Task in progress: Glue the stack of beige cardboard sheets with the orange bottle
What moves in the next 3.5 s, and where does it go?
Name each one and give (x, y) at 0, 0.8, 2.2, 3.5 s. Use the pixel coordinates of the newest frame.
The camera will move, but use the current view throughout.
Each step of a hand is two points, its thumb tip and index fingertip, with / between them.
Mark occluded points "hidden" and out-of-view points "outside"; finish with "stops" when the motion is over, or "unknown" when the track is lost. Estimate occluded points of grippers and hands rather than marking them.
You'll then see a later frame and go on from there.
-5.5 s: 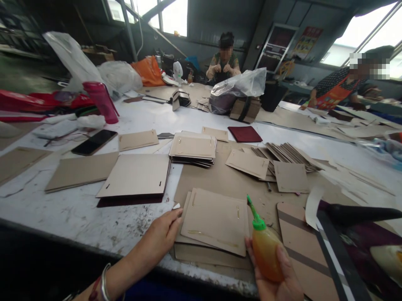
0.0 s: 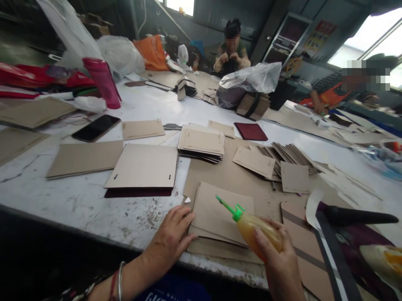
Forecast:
orange glue bottle with green nozzle: (258, 232) (237, 203) (237, 199) (288, 229)
left hand: (192, 232)/(197, 217) (190, 229)/(196, 216) (188, 228)/(195, 218) (192, 234)/(200, 225)
right hand: (257, 226)/(264, 221) (232, 202)/(242, 193) (231, 198)/(240, 189) (284, 229)/(294, 221)

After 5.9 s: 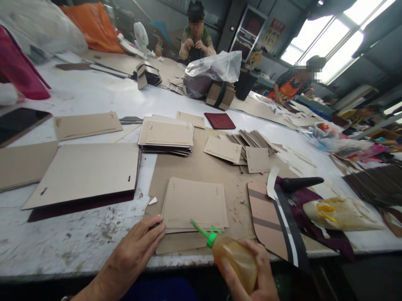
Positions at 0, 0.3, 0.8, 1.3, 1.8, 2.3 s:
orange glue bottle with green nozzle: hidden (254, 243) (254, 225) (219, 209) (205, 197) (239, 211)
left hand: (159, 237)/(167, 228) (158, 238)/(166, 228) (156, 237)/(166, 228) (153, 235)/(165, 228) (151, 234)/(164, 228) (154, 231)/(159, 216)

